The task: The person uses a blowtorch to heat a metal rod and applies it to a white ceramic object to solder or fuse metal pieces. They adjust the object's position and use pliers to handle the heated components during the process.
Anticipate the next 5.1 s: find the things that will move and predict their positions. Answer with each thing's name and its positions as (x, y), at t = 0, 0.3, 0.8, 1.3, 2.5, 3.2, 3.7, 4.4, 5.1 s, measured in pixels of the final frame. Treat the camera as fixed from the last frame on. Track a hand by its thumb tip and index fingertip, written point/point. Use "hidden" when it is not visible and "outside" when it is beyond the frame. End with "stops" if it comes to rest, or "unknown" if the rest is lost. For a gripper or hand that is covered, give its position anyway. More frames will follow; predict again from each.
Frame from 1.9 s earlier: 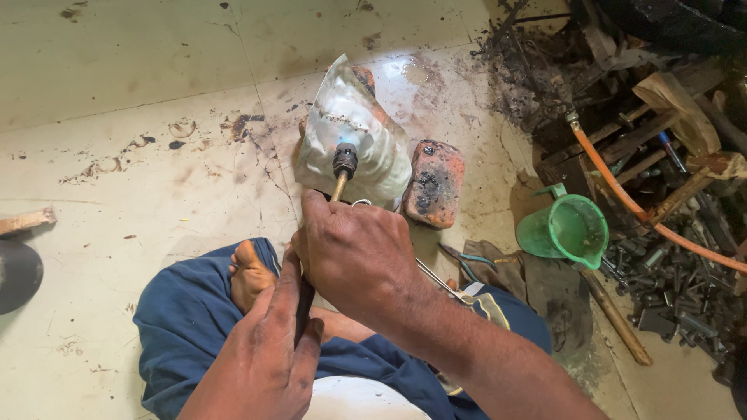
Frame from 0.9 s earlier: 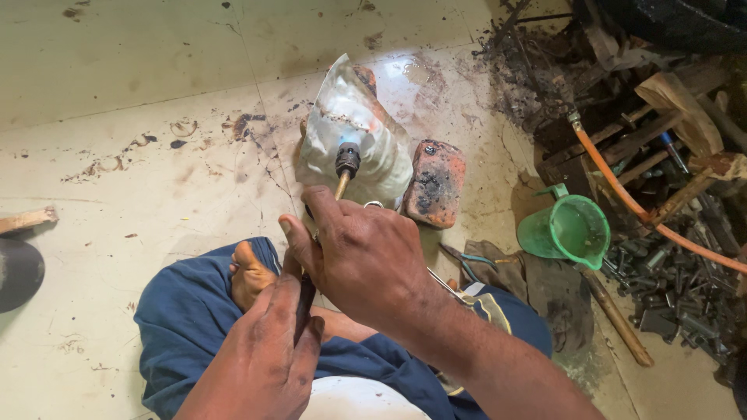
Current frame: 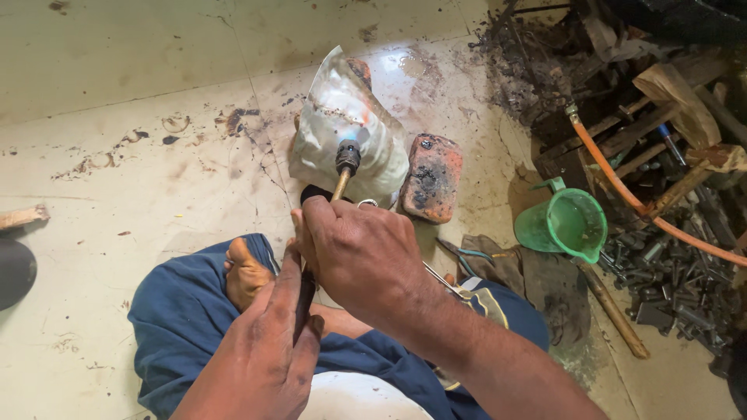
brass blowtorch with dark red handle: (322, 233) (319, 234) (318, 235) (320, 233) (289, 250) (279, 247) (251, 245) (243, 236) (251, 247)
long thin metal rod: hidden hidden hidden hidden (371, 271) (453, 331) (495, 183) (484, 132) (485, 132)
left hand: (314, 329)/(293, 250) (316, 329)/(295, 265) (317, 329)/(296, 251) (317, 332)/(296, 256) (271, 340)/(259, 250) (256, 344)/(246, 264) (235, 349)/(222, 270) (230, 339)/(216, 264) (235, 348)/(225, 265)
right hand: (287, 229)/(320, 232) (272, 245)/(311, 213) (275, 235)/(311, 213) (276, 234)/(311, 218) (389, 278)/(397, 266) (472, 356)/(468, 338) (583, 210)/(577, 211) (547, 145)/(519, 138) (543, 143)/(516, 140)

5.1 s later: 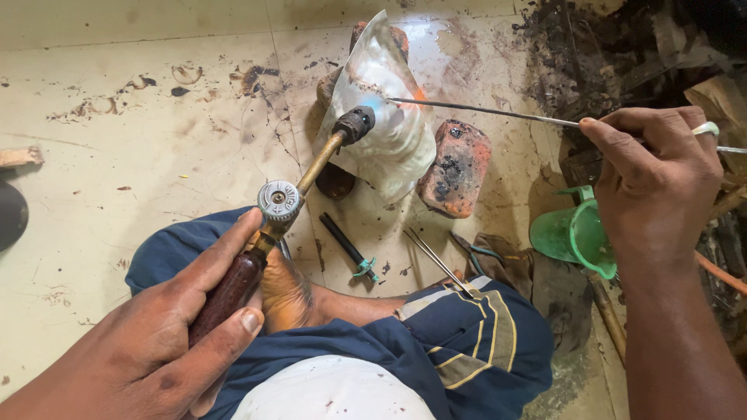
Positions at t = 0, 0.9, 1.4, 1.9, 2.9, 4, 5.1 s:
brass blowtorch with dark red handle: (281, 213) (288, 217) (282, 214) (286, 217) (280, 216) (257, 206) (259, 213)
long thin metal rod: (554, 120) (565, 116) (569, 115) (559, 121) (555, 118) (553, 112) (538, 92)
left hand: (260, 319)/(252, 229) (260, 324)/(248, 235) (253, 330)/(241, 242) (253, 332)/(244, 243) (251, 320)/(247, 228) (235, 321)/(225, 234) (228, 330)/(225, 244)
right hand: (616, 142)/(588, 136) (636, 132)/(618, 126) (638, 143)/(618, 129) (630, 153)/(606, 136) (633, 142)/(615, 137) (634, 146)/(611, 135) (616, 126)/(593, 109)

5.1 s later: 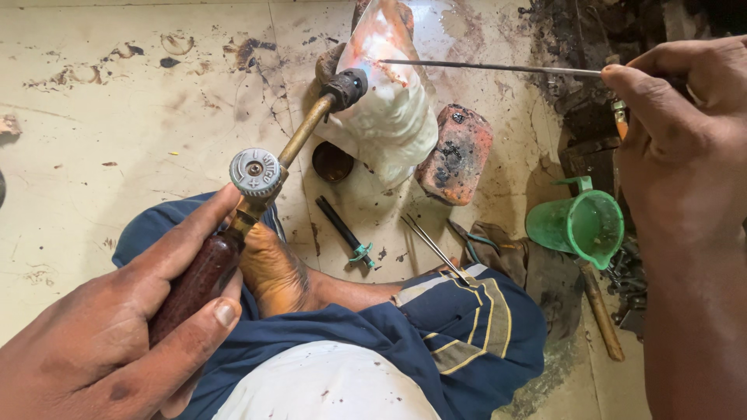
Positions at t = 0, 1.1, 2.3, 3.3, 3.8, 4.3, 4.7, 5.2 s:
brass blowtorch with dark red handle: (258, 189) (259, 189) (264, 193) (280, 192) stops
left hand: (224, 310)/(221, 221) (237, 304)/(236, 216) (231, 300)/(236, 207) (245, 290)/(246, 200) (241, 306)/(237, 219) (236, 309)/(223, 223) (234, 307)/(237, 206) (232, 308)/(238, 205)
right hand: (640, 111)/(617, 92) (646, 98)/(619, 84) (646, 83)/(614, 68) (663, 120)/(629, 87) (656, 120)/(624, 88) (649, 109)/(625, 90) stops

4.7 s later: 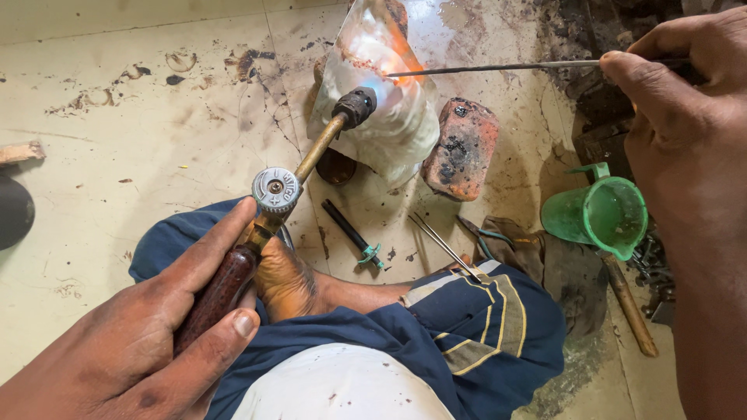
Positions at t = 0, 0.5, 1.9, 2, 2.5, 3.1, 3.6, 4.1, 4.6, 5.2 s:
right hand: (646, 93)/(623, 79) (652, 97)/(625, 81) (648, 98)/(629, 83) (645, 97)/(629, 84) (665, 95)/(641, 92) (656, 117)/(628, 90) (656, 110)/(625, 87) (656, 99)/(631, 84) (652, 100)/(628, 82) (646, 104)/(623, 84)

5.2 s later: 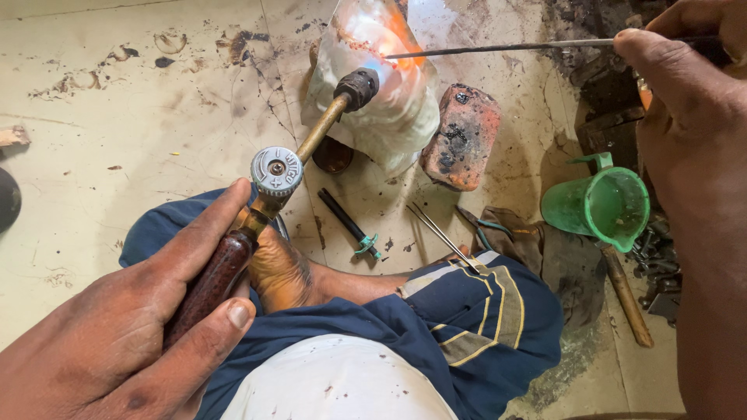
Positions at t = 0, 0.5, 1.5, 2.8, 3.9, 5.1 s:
brass blowtorch with dark red handle: (278, 186) (278, 184) (278, 180) (276, 178) (247, 138) (237, 160)
long thin metal rod: (566, 43) (566, 42) (565, 43) (566, 39) (584, 46) (551, 26)
left hand: (233, 307)/(235, 209) (233, 304)/(234, 201) (233, 303)/(240, 198) (231, 304)/(238, 194) (193, 268)/(187, 169) (193, 289)/(175, 182)
right hand: (661, 92)/(639, 71) (661, 92)/(640, 71) (659, 87)/(639, 70) (672, 83)/(641, 69) (680, 96)/(668, 77) (653, 76)/(622, 51)

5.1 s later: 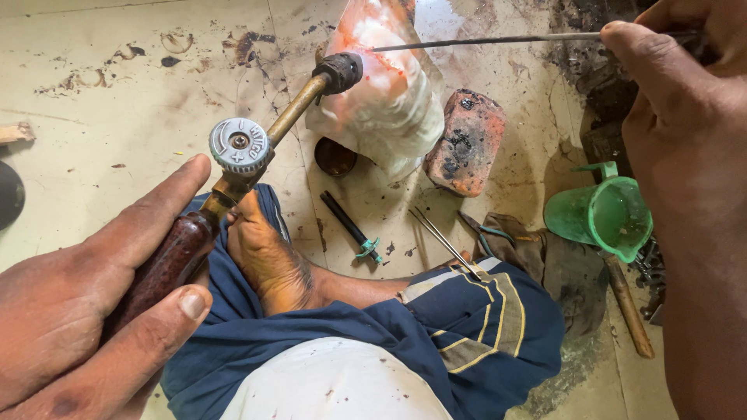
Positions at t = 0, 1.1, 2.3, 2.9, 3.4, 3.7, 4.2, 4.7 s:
left hand: (196, 291)/(182, 184) (184, 306)/(175, 187) (183, 311)/(164, 199) (181, 310)/(165, 193) (179, 307)/(167, 186) (174, 299)/(180, 183) (172, 302)/(180, 182) (174, 303)/(171, 183)
right hand: (660, 87)/(629, 62) (663, 85)/(636, 62) (647, 68)/(626, 36) (643, 66)/(621, 33) (646, 68)/(620, 31) (645, 69)/(621, 35) (642, 70)/(619, 30) (643, 71)/(618, 36)

